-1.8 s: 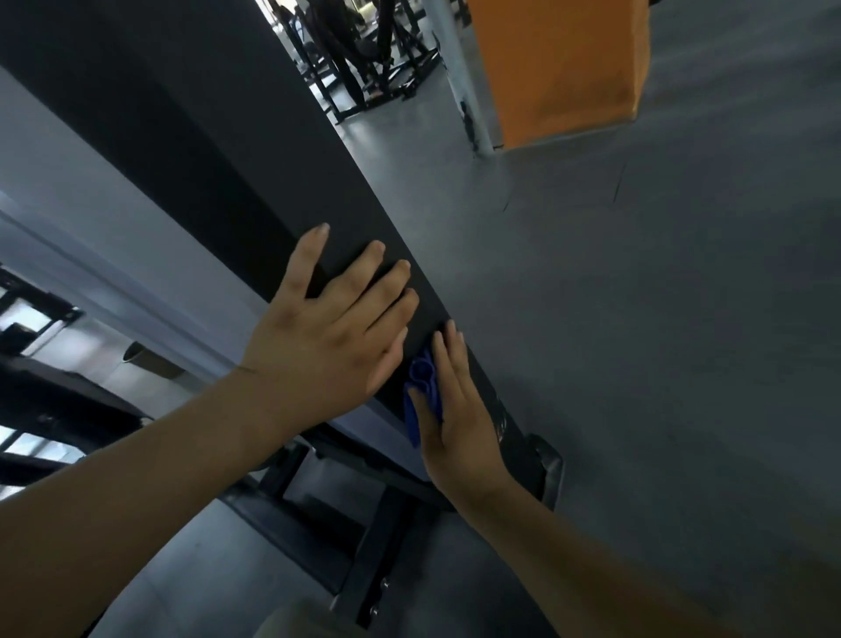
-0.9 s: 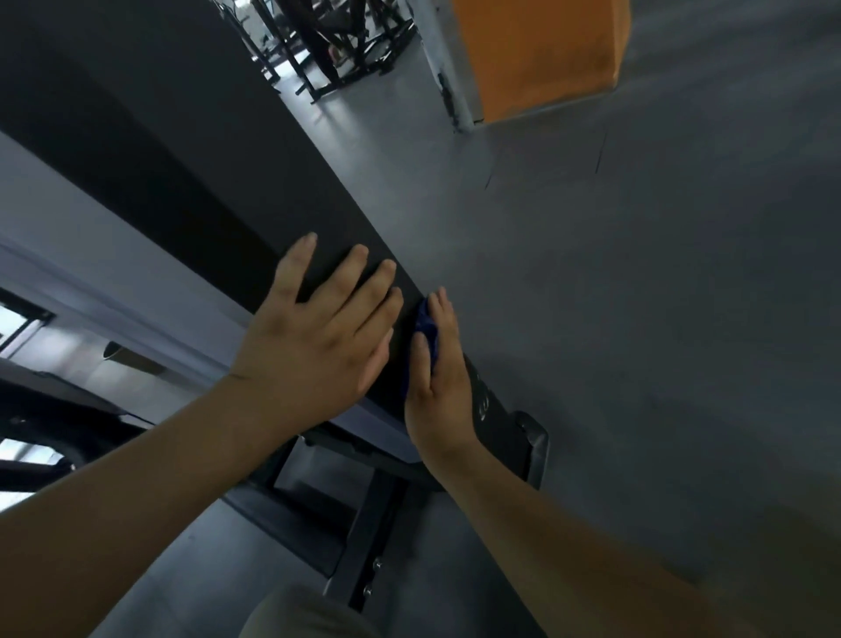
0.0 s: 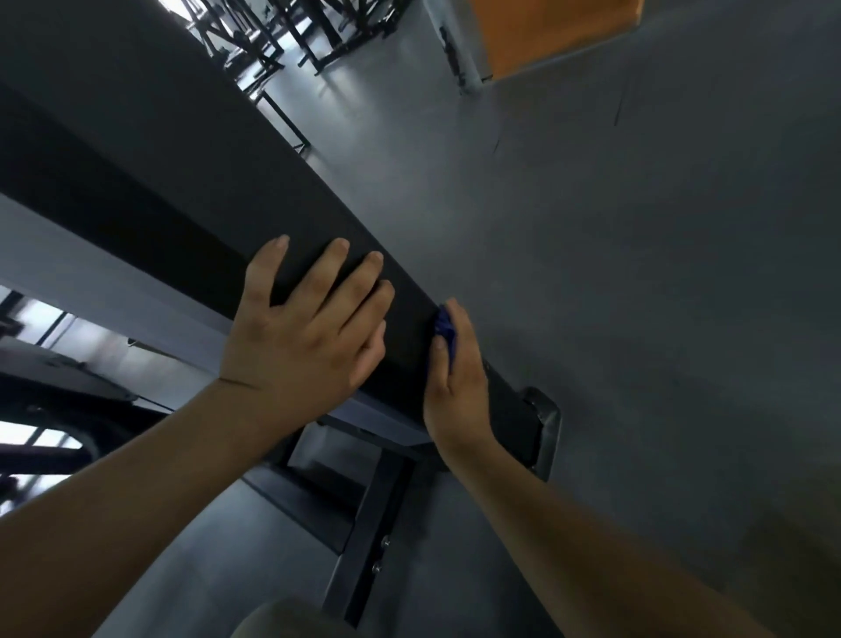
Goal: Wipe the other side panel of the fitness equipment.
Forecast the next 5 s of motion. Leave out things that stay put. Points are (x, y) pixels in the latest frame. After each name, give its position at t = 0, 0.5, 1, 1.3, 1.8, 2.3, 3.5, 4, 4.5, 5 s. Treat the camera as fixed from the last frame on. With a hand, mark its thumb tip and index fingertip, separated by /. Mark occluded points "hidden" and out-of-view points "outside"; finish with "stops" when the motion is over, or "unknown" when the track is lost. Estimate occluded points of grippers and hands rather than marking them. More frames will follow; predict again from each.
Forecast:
blue cleaning cloth: (445, 329) (465, 337) (402, 313) (371, 327) (331, 285) (316, 284) (355, 367) (417, 356) (470, 392) (496, 408)
left hand: (369, 314)/(367, 276) (366, 316)/(367, 279) (343, 309)/(336, 257) (299, 281)/(296, 218) (263, 252)/(253, 175) (268, 270)/(257, 194) (307, 324)/(302, 263) (373, 360)/(373, 308) (414, 382)/(421, 334) (430, 383)/(435, 339)
right hand: (441, 338)/(449, 307) (459, 332)/(450, 318) (391, 321)/(416, 277) (367, 332)/(388, 280) (318, 289)/(339, 227) (310, 289)/(330, 230) (341, 371)/(352, 322) (403, 363)/(418, 319) (459, 392)/(478, 358) (484, 406)/(503, 382)

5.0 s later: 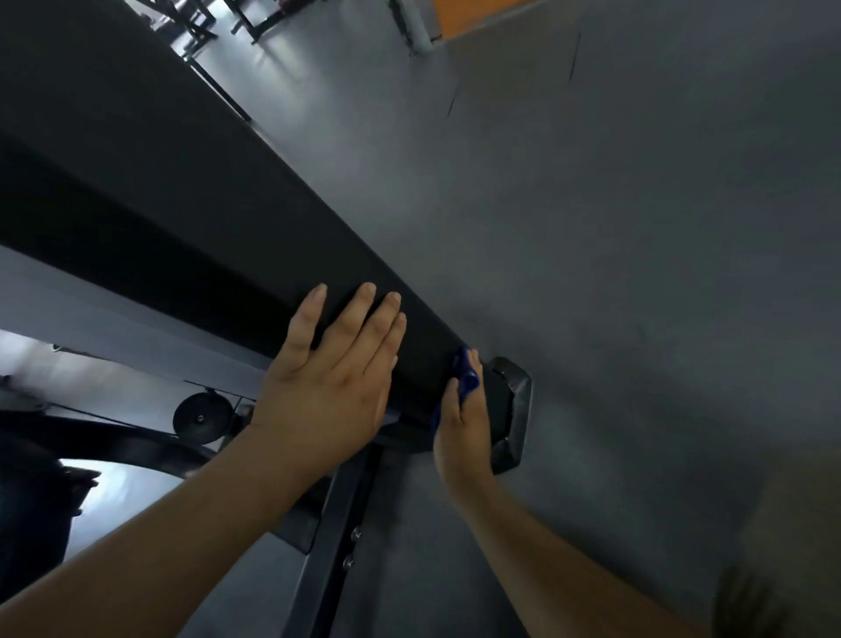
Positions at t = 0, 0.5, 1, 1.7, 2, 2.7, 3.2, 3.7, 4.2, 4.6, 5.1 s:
blue cleaning cloth: (463, 378) (467, 351) (473, 355) (500, 375) (500, 385) (435, 355) (245, 261) (167, 267) (320, 340) (382, 363) (393, 365)
left hand: (382, 352)/(385, 299) (406, 369)/(409, 315) (446, 401)/(451, 347) (443, 396)/(447, 348) (443, 394)/(448, 346) (370, 390)/(388, 330) (177, 334)/(70, 258) (132, 367)/outside (212, 403)/(135, 362) (245, 396)/(161, 366) (258, 406)/(185, 368)
right hand: (449, 376)/(469, 349) (457, 347)/(467, 328) (469, 359)/(473, 340) (500, 377)/(502, 364) (493, 389)/(502, 370) (428, 364)/(442, 323) (239, 299)/(229, 209) (214, 321)/(94, 321) (334, 381)/(281, 394) (391, 411)/(349, 423) (387, 416)/(346, 424)

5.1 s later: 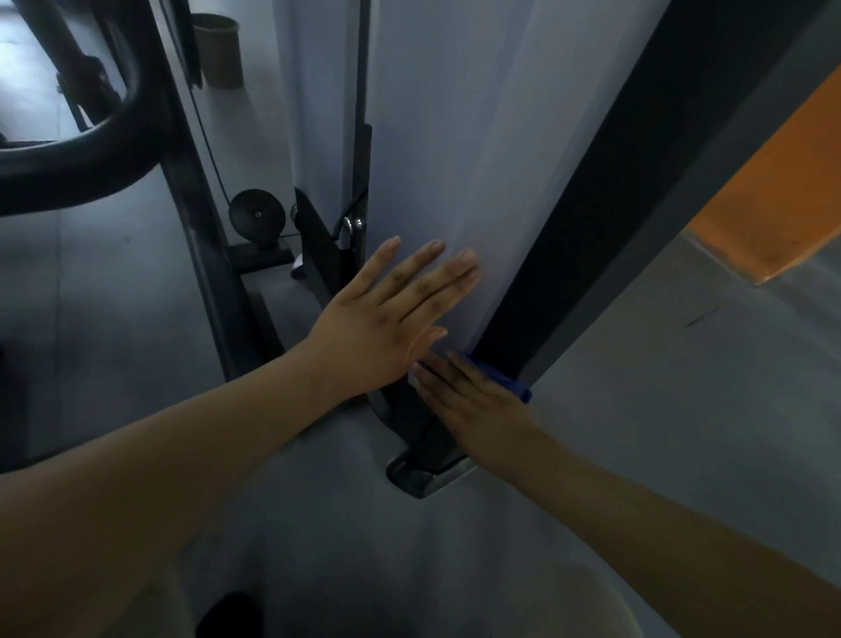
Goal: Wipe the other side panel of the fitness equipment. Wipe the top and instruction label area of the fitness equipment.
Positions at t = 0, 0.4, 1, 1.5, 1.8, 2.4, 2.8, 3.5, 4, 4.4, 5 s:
blue cleaning cloth: (494, 378) (460, 395) (410, 417) (405, 433) (408, 404) (459, 354) (591, 115) outside hidden hidden hidden
left hand: (438, 317)/(457, 259) (434, 327)/(455, 266) (435, 320)/(455, 265) (433, 317)/(456, 265) (433, 317)/(458, 265) (453, 280)/(462, 216) (485, 144)/(498, 24) outside unknown
right hand: (449, 397)/(424, 371) (431, 423)/(407, 399) (415, 452)/(404, 425) (414, 464)/(400, 438) (411, 439)/(407, 414) (461, 383)/(431, 357) (591, 161)/(551, 87) outside unknown

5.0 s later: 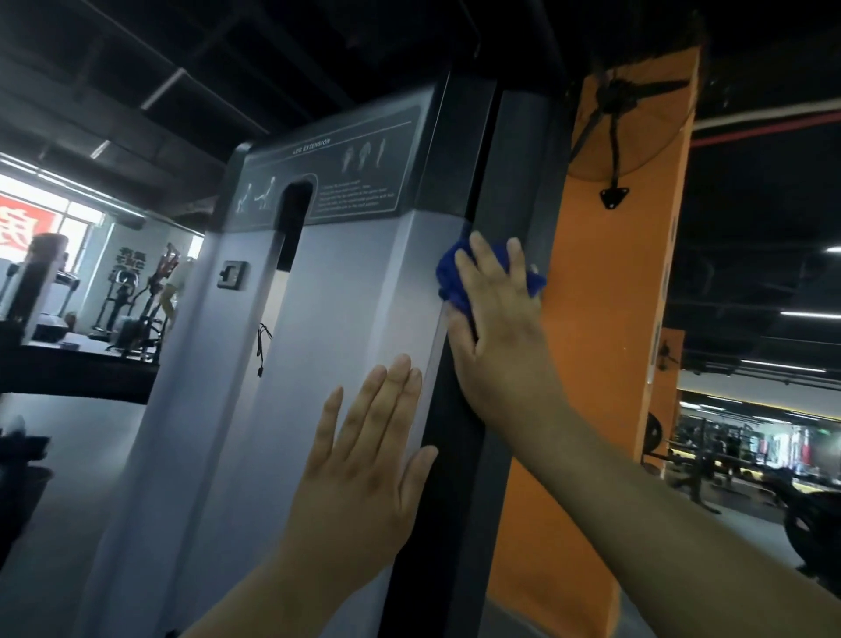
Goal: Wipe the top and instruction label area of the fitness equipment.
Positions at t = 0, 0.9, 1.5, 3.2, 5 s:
blue cleaning cloth: (478, 276) (496, 201) (500, 147) (479, 54) (460, 109)
left hand: (421, 449)/(404, 379) (444, 261)/(423, 198) (456, 222)/(444, 162) (461, 74)/(446, 59) unknown
right hand: (456, 302)/(463, 253) (473, 223)/(484, 173) (483, 162)/(491, 118) (473, 51)/(464, 54) (452, 96)/(450, 111)

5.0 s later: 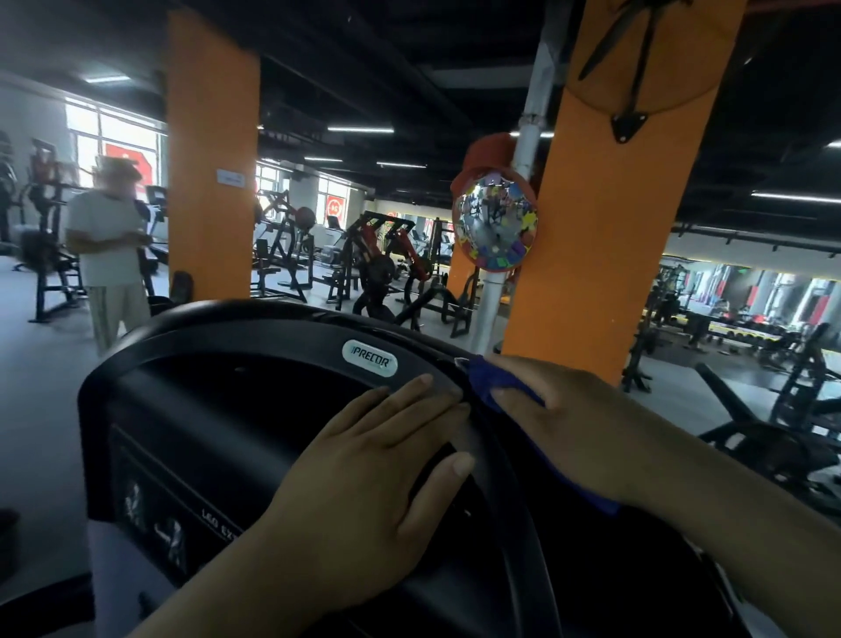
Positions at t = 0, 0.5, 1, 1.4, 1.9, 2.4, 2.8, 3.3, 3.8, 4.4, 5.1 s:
blue cleaning cloth: (505, 392) (463, 370) (420, 358) (401, 351) (355, 340) (332, 335) (299, 323) (290, 323) (258, 322) (282, 325) (247, 363)
right hand: (493, 381)/(478, 347) (450, 364)/(438, 330) (408, 355)/(397, 314) (392, 347)/(378, 311) (351, 343)/(337, 307) (326, 336)/(308, 301) (297, 328)/(285, 312) (286, 328)/(263, 305) (259, 332)/(232, 306) (281, 337)/(255, 300) (248, 378)/(222, 360)

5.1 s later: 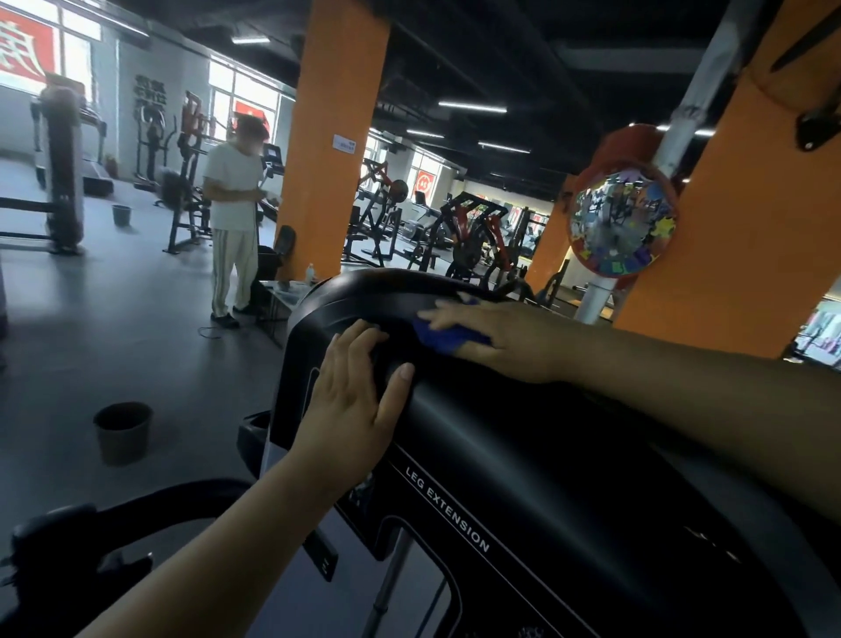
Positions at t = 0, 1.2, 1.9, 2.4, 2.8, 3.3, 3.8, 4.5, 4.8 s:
blue cleaning cloth: (447, 335) (459, 381) (559, 418) (658, 489) (667, 508) (619, 499) (584, 511) (619, 535) (626, 540)
left hand: (404, 369)/(385, 338) (403, 370)/(392, 337) (493, 421)/(499, 389) (515, 440)/(522, 406) (514, 434)/(522, 404) (511, 435)/(521, 405) (507, 436)/(518, 404) (512, 442)/(518, 402) (521, 444)/(520, 397)
right hand: (448, 350)/(423, 327) (478, 395)/(447, 358) (577, 435)/(537, 384) (670, 483)/(636, 457) (674, 499)/(652, 485) (631, 500)/(612, 465) (603, 571)/(556, 483) (648, 595)/(599, 489) (655, 593)/(609, 487)

